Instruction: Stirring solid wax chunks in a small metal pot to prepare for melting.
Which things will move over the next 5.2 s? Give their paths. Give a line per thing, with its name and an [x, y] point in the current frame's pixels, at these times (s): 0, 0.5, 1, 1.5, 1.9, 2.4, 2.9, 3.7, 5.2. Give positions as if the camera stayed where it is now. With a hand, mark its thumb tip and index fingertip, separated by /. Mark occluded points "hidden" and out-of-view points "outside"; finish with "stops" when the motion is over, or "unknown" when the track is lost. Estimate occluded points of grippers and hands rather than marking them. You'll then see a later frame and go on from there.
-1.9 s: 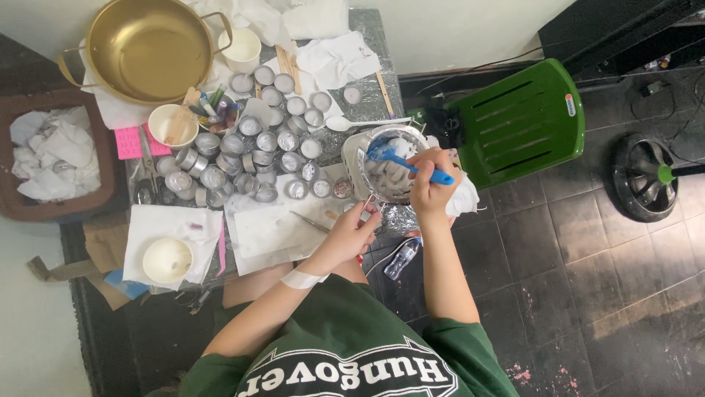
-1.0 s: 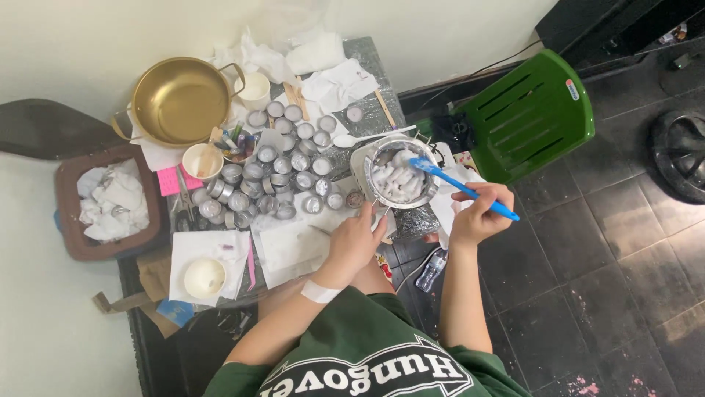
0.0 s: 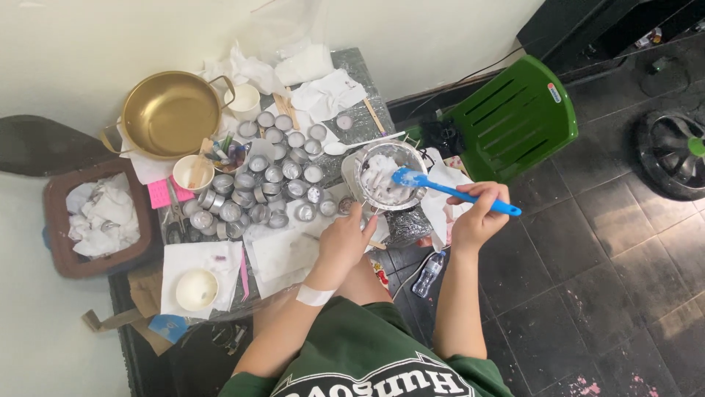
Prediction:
blue silicone spatula: [456, 193] [431, 187] [429, 186] [458, 181] [431, 175] [415, 174] [442, 187] [431, 171] [440, 193]
right hand: [489, 186]/[472, 193] [457, 173]/[445, 184] [442, 172]/[432, 184] [483, 153]/[467, 169] [446, 153]/[439, 166] [422, 151]/[421, 165] [458, 165]/[449, 179] [457, 149]/[443, 161] [472, 180]/[454, 190]

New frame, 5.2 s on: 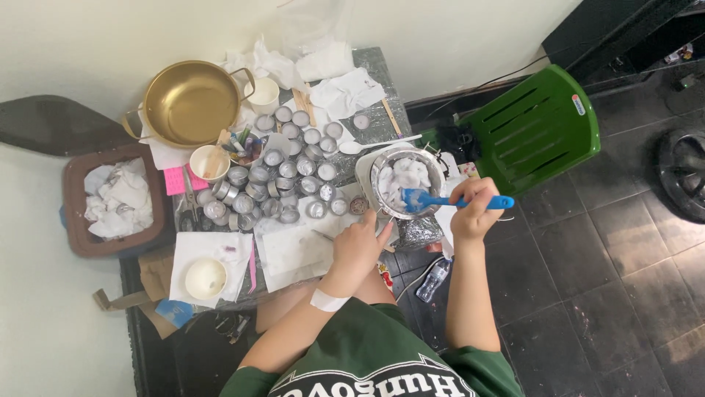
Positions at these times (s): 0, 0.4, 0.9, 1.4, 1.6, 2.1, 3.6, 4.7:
blue silicone spatula: [455, 201] [431, 191] [427, 206] [451, 217] [478, 199] [442, 183] [443, 179] [452, 189]
right hand: [489, 189]/[469, 198] [443, 177]/[434, 188] [450, 201]/[434, 207] [500, 219]/[465, 233] [530, 200]/[491, 214] [462, 158]/[453, 189] [462, 153]/[454, 187] [475, 173]/[462, 183]

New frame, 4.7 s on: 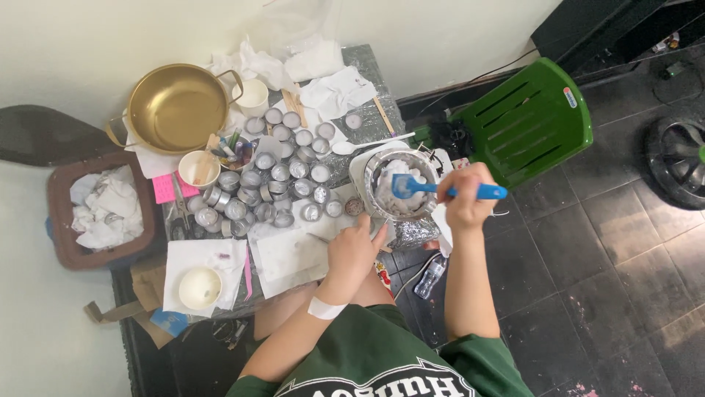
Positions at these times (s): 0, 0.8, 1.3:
blue silicone spatula: [447, 190] [448, 194] [474, 179]
right hand: [471, 174]/[457, 184] [470, 183]/[462, 186] [509, 161]/[488, 173]

